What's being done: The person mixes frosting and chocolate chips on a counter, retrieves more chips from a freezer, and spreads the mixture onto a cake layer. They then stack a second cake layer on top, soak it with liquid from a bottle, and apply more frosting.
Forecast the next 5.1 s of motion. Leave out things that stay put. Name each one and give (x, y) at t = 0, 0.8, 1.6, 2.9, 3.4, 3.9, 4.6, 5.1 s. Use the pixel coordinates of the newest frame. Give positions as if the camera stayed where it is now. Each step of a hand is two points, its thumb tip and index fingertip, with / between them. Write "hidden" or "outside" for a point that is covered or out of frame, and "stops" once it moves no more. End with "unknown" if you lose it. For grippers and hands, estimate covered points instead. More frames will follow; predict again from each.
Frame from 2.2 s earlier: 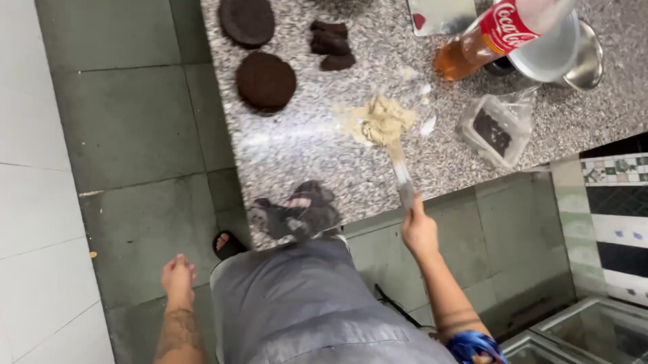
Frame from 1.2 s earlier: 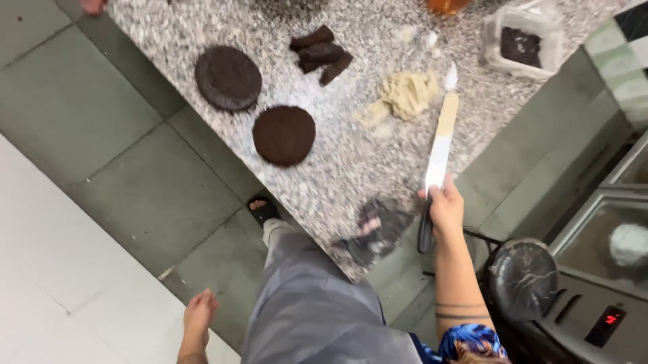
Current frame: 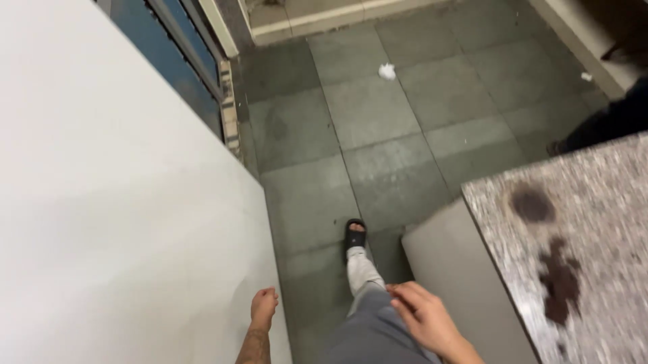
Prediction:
glass door with blue panel: (162, 61) (162, 61) outside outside stops
handful of chocolate shavings: hidden hidden hidden hidden hidden (86, 28) (69, 21) (47, 41)
left hand: (275, 285)/(278, 290) (194, 25)/(186, 28) outside outside outside outside outside outside
right hand: (392, 302)/(388, 290) (314, 74)/(311, 69) outside outside (71, 18)/(85, 14) (80, 29)/(85, 29) (73, 14)/(71, 18) (59, 36)/(54, 39)

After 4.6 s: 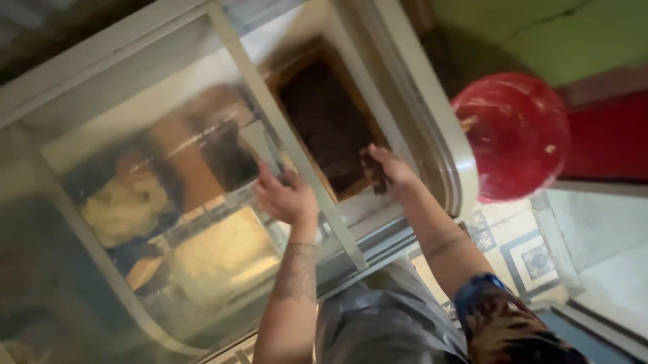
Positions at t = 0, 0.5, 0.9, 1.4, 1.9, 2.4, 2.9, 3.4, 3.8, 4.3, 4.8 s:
glass door with blue panel: (602, 342) (602, 342) (602, 342) (602, 342) (602, 342) outside outside hidden hidden hidden hidden
sliding glass freezer lid: (187, 192) (177, 186) (249, 157) (295, 151) (281, 135) hidden hidden hidden hidden hidden hidden
handful of chocolate shavings: (375, 170) (445, 309) (472, 164) (513, 320) outside outside outside outside outside outside outside
left hand: (289, 171)/(261, 163) (292, 155)/(275, 148) (406, 165)/(385, 140) (461, 194)/(444, 169) (357, 125)/(346, 119) outside outside unknown
right hand: (373, 146)/(366, 154) (453, 283)/(444, 290) (479, 162)/(486, 154) (549, 315)/(533, 308) outside outside outside outside outside outside unknown

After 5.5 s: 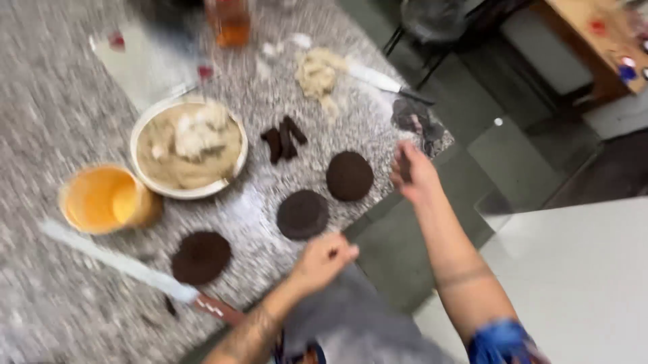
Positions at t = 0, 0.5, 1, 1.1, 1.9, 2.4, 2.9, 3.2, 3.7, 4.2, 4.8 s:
black-handled icing spatula: (383, 81) (383, 81) (383, 81) (383, 81) (349, 43) (349, 25) (347, 22) (354, 21) (360, 30) (353, 39) (324, 24)
handful of chocolate shavings: (403, 167) (308, 68) (319, 74) (318, 69) (318, 69) (318, 69) (318, 69) (318, 69) (318, 69) (326, 76) (322, 81)
left hand: (350, 246)/(338, 254) (310, 283)/(322, 281) (479, 269)/(482, 258) (494, 261)/(495, 248) (475, 143)/(482, 138) (305, 62)/(297, 72) (322, 61)/(311, 66) (287, 3)/(263, 35) (418, 123)/(417, 134) (426, 118)/(424, 127) (427, 117)/(427, 124)
right hand: (411, 138)/(404, 144) (303, 46)/(302, 51) (320, 50)/(312, 50) (329, 51)/(321, 50) (345, 55)/(339, 57) (348, 32)/(340, 40) (343, 31)/(335, 40) (349, 28)/(340, 38) (349, 36)/(328, 41) (356, 39)/(343, 51) (316, 27)/(305, 42)

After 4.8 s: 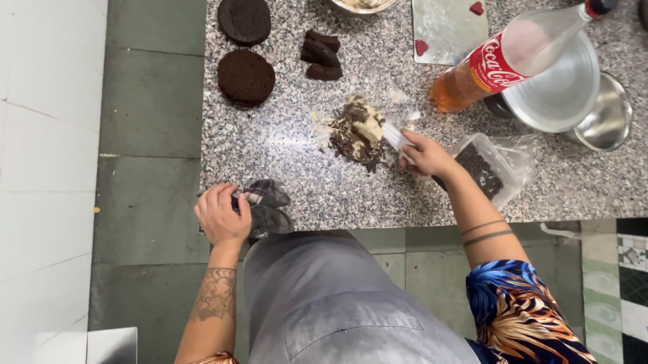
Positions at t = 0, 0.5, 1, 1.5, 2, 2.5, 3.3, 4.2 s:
black-handled icing spatula: (403, 145) (391, 160) (401, 187) (369, 188) (405, 179) (400, 143) (356, 215) (342, 179)
dark checked cloth: (263, 207) (266, 206) (263, 206) (264, 209) (264, 209) (245, 211) stops
left hand: (242, 194)/(234, 187) (244, 194)/(236, 188) (241, 193)/(235, 188) (239, 196)/(235, 193) (241, 195)/(235, 192) (180, 250)/(166, 246) (73, 201)/(71, 209) (107, 207)/(106, 214)
right hand: (406, 148)/(398, 134) (398, 184)/(390, 164) (402, 194)/(408, 172) (367, 187)/(377, 166) (409, 186)/(408, 164) (398, 143)/(382, 128) (358, 225)/(371, 207) (348, 212)/(360, 190)

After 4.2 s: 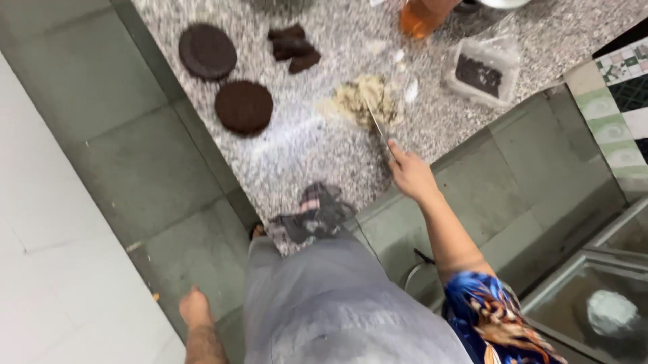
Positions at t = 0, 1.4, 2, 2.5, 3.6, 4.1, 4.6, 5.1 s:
black-handled icing spatula: (385, 145) (403, 126) (392, 163) (330, 184) (340, 188) (287, 170) (172, 84) (170, 92)
mound of beige frosting: (364, 101) (354, 109) (356, 111) (342, 112) (312, 78) stops
left hand: (193, 282)/(194, 288) (218, 270)/(223, 274) (212, 245)/(215, 252) (107, 240)/(116, 246) (106, 140)/(102, 149) (93, 59)/(94, 68) (74, 79)/(65, 85) (79, 63)/(75, 68)
right hand: (401, 169)/(400, 146) (416, 137)/(397, 122) (402, 187)/(399, 165) (331, 184)/(336, 167) (330, 197)/(351, 186) (287, 167)/(307, 160) (152, 114)/(169, 93) (151, 116)/(172, 98)

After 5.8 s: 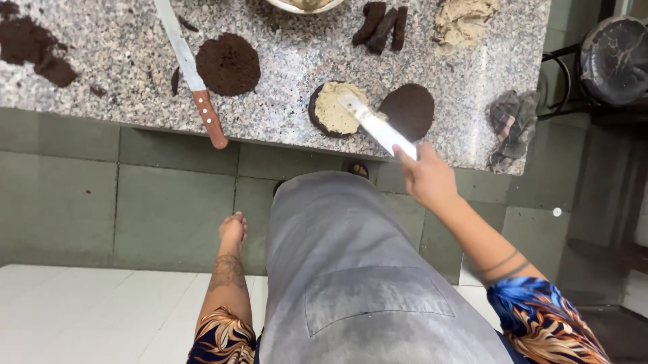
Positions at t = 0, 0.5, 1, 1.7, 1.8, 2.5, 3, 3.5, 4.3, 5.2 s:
black-handled icing spatula: (397, 144) (405, 149) (397, 138) (439, 181) (424, 213) (418, 239) (447, 208) (413, 97) (462, 105) (462, 105)
round chocolate cake layer: (407, 111) (407, 111) (407, 111) (407, 111) (407, 111) (407, 111) (407, 111) (407, 111) (407, 111) (367, 110)
left hand: (241, 209)/(244, 213) (239, 207)/(243, 211) (243, 213)/(247, 219) (246, 192)/(246, 198) (249, 186)/(249, 193) (258, 189)/(258, 197) (261, 184)/(263, 188) (255, 223)/(261, 232) (368, 157)/(362, 150) (346, 140)/(341, 131)
right hand: (407, 172)/(394, 151) (410, 170)/(399, 150) (404, 161)/(390, 141) (420, 207)/(439, 189) (415, 234)/(428, 213) (427, 247)/(418, 253) (453, 236)/(450, 241) (427, 161)/(424, 155) (439, 111)/(443, 93) (389, 100)/(387, 83)

